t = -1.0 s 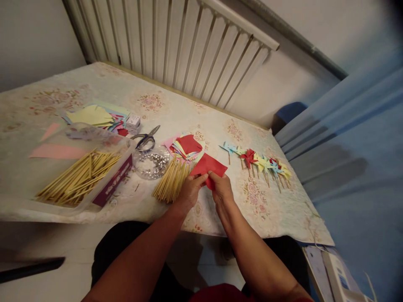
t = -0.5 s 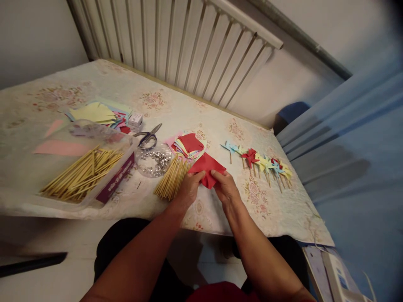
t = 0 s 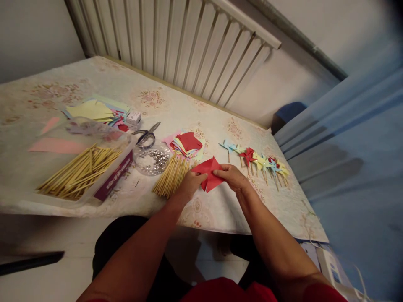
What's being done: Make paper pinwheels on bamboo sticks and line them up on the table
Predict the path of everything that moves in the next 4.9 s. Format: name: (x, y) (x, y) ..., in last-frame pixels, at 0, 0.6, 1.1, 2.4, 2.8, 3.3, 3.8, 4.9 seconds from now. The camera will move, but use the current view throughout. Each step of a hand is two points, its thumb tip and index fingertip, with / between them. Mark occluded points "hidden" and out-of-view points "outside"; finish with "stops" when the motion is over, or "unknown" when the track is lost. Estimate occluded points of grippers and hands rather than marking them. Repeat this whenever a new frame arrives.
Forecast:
right hand: (213, 172)/(213, 172) (210, 175)/(210, 174) (210, 175)/(209, 174) (213, 183)/(211, 179) (212, 177)/(214, 178) (212, 176)/(213, 180) (211, 176)/(213, 181) (218, 173)/(220, 175)

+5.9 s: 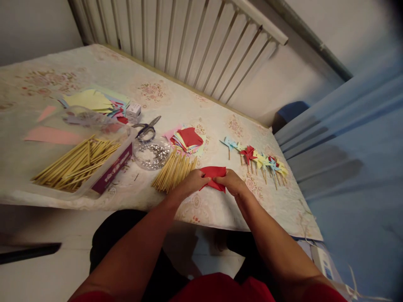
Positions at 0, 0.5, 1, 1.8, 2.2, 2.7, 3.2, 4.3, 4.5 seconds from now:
red paper square folded into a pinwheel: (213, 177) (219, 166) (210, 167) stops
left hand: (210, 181)/(205, 184) (209, 165)/(210, 166) (209, 169)/(208, 171) (207, 167)/(205, 170) (208, 168)/(203, 173) (209, 169)/(203, 175) stops
right hand: (213, 179)/(212, 177) (217, 167)/(217, 163) (210, 168)/(211, 166) (224, 178)/(224, 175) (214, 182)/(210, 178) (213, 174)/(212, 178) stops

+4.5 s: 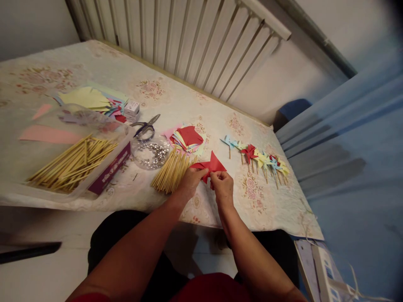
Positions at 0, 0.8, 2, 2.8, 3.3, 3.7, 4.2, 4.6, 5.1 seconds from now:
red paper square folded into a pinwheel: (210, 168) (211, 168) (214, 181) (216, 167) (210, 168) stops
left hand: (209, 170)/(206, 176) (211, 171)/(209, 175) (214, 183)/(210, 184) (213, 170)/(211, 170) (210, 170)/(207, 170) (210, 170)/(208, 170) (210, 171)/(209, 171) (209, 169)/(206, 170) (209, 170)/(205, 172)
right hand: (211, 172)/(213, 178) (210, 173)/(211, 179) (215, 182)/(218, 182) (217, 167)/(219, 169) (209, 169)/(211, 172) (211, 170)/(213, 171) (215, 169)/(215, 171) (218, 185)/(217, 177) (212, 178)/(210, 179)

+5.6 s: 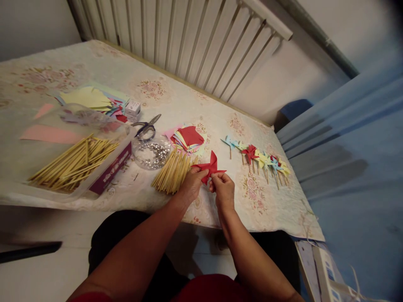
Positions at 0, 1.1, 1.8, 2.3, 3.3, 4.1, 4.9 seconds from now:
red paper square folded into a pinwheel: (210, 169) (211, 169) (212, 170) (211, 170) (215, 176) stops
left hand: (210, 171)/(210, 173) (212, 173)/(212, 174) (213, 172)/(213, 172) (212, 171)/(212, 173) (215, 178)/(215, 177) stops
right hand: (213, 174)/(212, 177) (212, 172)/(215, 178) (213, 172)/(216, 179) (225, 171)/(227, 172) (214, 177)/(215, 177) stops

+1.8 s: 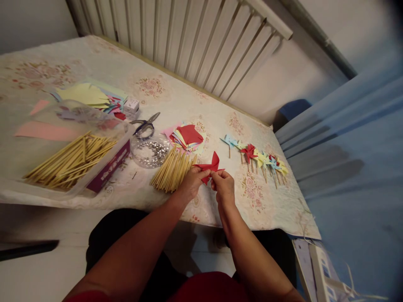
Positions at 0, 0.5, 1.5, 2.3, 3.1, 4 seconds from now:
right hand: (212, 171)/(215, 178) (224, 170)/(226, 171) (213, 176)/(214, 175) stops

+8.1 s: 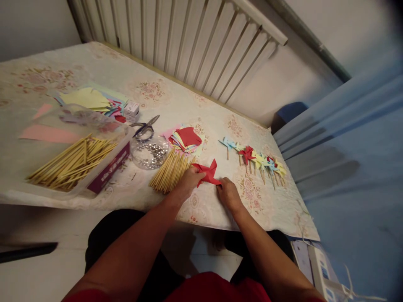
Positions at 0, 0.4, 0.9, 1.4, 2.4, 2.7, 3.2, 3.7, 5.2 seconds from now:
right hand: (220, 185)/(217, 186) (218, 185)/(215, 186) (219, 182)/(216, 184) (218, 184)/(216, 185) (211, 174)/(210, 175) (211, 174)/(209, 176) (210, 174)/(209, 176) (211, 174)/(209, 177) (209, 174)/(210, 173)

